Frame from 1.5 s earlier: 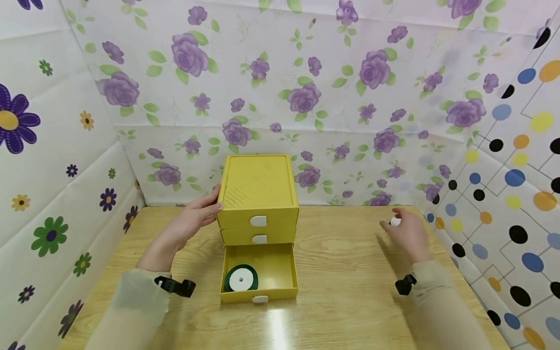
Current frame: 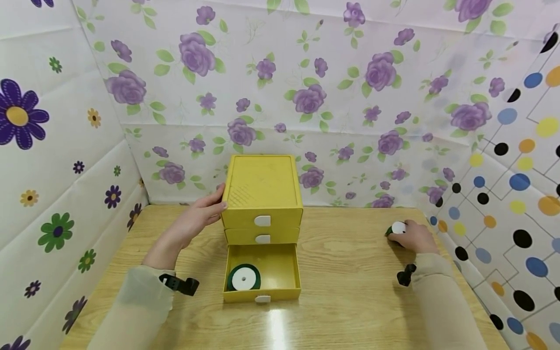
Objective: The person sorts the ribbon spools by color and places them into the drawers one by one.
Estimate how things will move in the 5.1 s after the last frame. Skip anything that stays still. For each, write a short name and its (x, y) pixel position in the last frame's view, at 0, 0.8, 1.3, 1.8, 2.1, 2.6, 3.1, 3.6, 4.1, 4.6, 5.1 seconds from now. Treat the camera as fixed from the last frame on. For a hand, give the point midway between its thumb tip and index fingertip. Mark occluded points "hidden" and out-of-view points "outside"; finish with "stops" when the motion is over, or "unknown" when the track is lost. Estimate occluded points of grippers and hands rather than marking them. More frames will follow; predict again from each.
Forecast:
green ribbon spool with white sides: (397, 230) (377, 243) (357, 250) (326, 258) (308, 262) (291, 263) (284, 259) (279, 262) (275, 271) stops
right hand: (391, 228) (369, 235) (350, 240) (321, 250) (302, 254) (287, 257) (279, 254) (272, 258) (270, 267) (269, 272) (266, 270)

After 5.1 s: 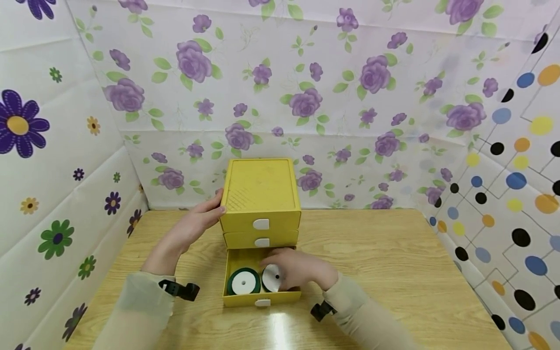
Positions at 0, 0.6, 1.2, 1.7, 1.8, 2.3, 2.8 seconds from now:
green ribbon spool with white sides: (275, 278) (276, 276) (276, 276) (276, 276) (276, 276) (275, 261) hidden
yellow drawer with white handle: (262, 282) (262, 282) (262, 282) (262, 281) (262, 281) (260, 269) (261, 257)
right hand: (265, 273) (252, 289) (257, 320) (260, 302) (260, 300) (258, 280) (260, 258)

